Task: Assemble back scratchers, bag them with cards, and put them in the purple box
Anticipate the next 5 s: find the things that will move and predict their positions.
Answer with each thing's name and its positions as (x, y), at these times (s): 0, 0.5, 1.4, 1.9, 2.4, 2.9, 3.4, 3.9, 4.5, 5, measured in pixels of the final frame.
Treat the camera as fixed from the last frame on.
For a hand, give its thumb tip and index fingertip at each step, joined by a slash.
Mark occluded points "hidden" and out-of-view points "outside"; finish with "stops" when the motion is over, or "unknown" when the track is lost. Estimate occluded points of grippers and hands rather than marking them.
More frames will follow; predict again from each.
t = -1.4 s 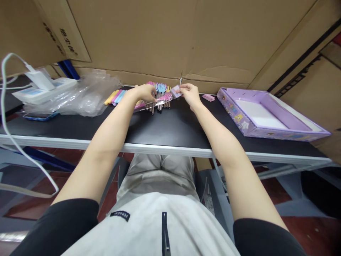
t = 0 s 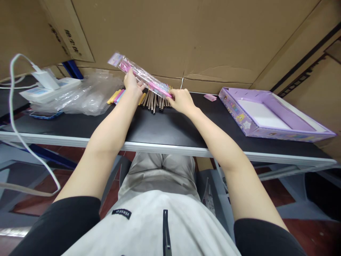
pink back scratcher in clear bag with card: (142, 76) (142, 76) (151, 80) (153, 83) (157, 84) (200, 75) (259, 106) (265, 114) stops
right hand: (167, 96)/(168, 99) (167, 95)/(169, 97) (172, 88)/(174, 90) (175, 91)/(178, 91) (170, 101)/(167, 86) (214, 86)/(212, 79) (271, 99)/(284, 101) (259, 94)/(263, 105) (224, 86)/(238, 83) (168, 103)/(167, 98)

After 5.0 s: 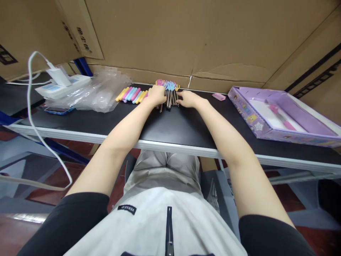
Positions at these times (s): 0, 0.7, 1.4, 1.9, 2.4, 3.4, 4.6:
pink handle grip: hidden hidden hidden hidden hidden (160, 92) (172, 90)
left hand: (163, 100)/(165, 96) (164, 95)/(165, 91) (134, 89)/(127, 83) (137, 90)/(128, 84) (145, 91)/(135, 86) (163, 96)/(159, 97) (172, 94)/(171, 90)
right hand: (176, 102)/(175, 97) (173, 103)/(166, 100) (174, 104)/(166, 101) (175, 104)/(166, 100) (173, 103)/(164, 98) (171, 103)/(163, 100) (183, 76)/(185, 86)

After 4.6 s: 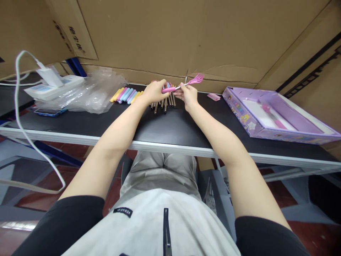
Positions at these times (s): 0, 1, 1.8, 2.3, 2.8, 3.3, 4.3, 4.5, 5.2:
pink handle grip: (167, 90) (159, 90) (158, 89) (159, 88) (163, 89) (160, 83) (159, 82) (161, 84) (166, 83)
telescopic metal rod with pink claw: (189, 82) (191, 84) (193, 80) (195, 78) (193, 82) stops
left hand: (167, 94)/(166, 90) (161, 92)/(158, 96) (159, 91)/(158, 95) (160, 90)/(158, 91) (161, 91)/(162, 92) (155, 86)/(153, 88) (154, 70)/(156, 80) (154, 75)/(155, 82) (156, 73)/(158, 79)
right hand: (177, 76)/(179, 86) (193, 74)/(192, 81) (192, 68)/(191, 80) (192, 66)/(190, 77) (186, 69)/(186, 81) (188, 66)/(187, 78) (194, 71)/(192, 81) (193, 69)/(193, 82) (188, 67)/(190, 83)

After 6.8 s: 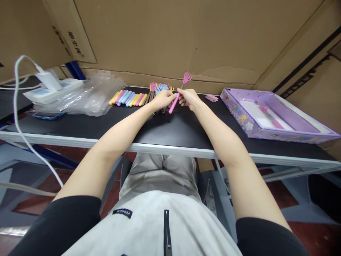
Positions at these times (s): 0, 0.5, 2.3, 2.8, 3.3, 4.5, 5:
pink handle grip: (174, 104) (190, 113) hidden (171, 91) (169, 90) (162, 90) (146, 88)
telescopic metal rod with pink claw: (183, 84) (185, 97) hidden (193, 76) (191, 77) (185, 82) (192, 81)
left hand: (177, 93)/(173, 103) (168, 102)/(165, 104) (168, 98)/(167, 102) (174, 92)/(170, 95) (173, 89)/(173, 90) (165, 90)/(166, 92) (149, 88)/(148, 90)
right hand: (174, 87)/(176, 93) (185, 102)/(188, 100) unknown

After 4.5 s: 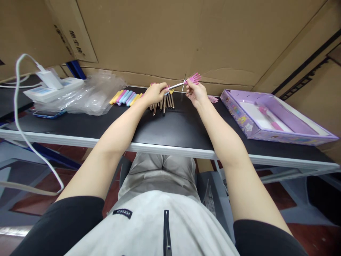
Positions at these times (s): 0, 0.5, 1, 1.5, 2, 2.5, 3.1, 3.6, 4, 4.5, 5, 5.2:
pink handle grip: (163, 90) (147, 88) (155, 88) (159, 88) (143, 83) (146, 85) (154, 85) (158, 88) (168, 91) (187, 108) stops
telescopic metal rod with pink claw: (185, 82) (193, 82) (187, 82) (185, 81) (192, 78) (189, 81) (185, 81) (189, 85) (189, 83) (196, 92) (182, 94) (183, 95)
left hand: (166, 90)/(167, 93) (150, 88)/(149, 90) (157, 88)/(156, 90) (163, 87)/(162, 91) (150, 80)/(147, 85) (152, 84)/(152, 86) (157, 84)/(157, 87) (165, 85)/(161, 91) (171, 91)/(170, 95) (186, 114)/(180, 117) (184, 108)/(181, 110) (184, 109)/(182, 112)
right hand: (182, 71)/(188, 82) (211, 68)/(215, 82) (192, 72)/(195, 82) (187, 71)/(184, 81) (219, 73)/(207, 81) (198, 76)/(194, 80) (194, 77)/(190, 83) unknown

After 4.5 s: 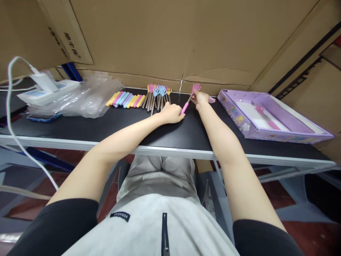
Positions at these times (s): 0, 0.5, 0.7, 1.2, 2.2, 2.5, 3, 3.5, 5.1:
telescopic metal rod with pink claw: (193, 92) (179, 95) (180, 95) (181, 96) (180, 96) (180, 96) (180, 96) (180, 96) hidden
left hand: (183, 115)/(178, 118) (181, 109)/(179, 111) (181, 110)/(179, 112) (180, 114)/(180, 115) (176, 106)/(173, 111) (137, 71)/(123, 72) (134, 82)/(123, 91) (137, 71)/(127, 73) (143, 82)/(139, 69)
right hand: (189, 89)/(194, 92) (177, 103)/(174, 100) (178, 101)/(177, 98) (180, 101)/(177, 99) (186, 102)/(184, 99) (185, 102)/(183, 99) (185, 102)/(184, 99) (185, 102)/(184, 99) (169, 98)/(172, 96)

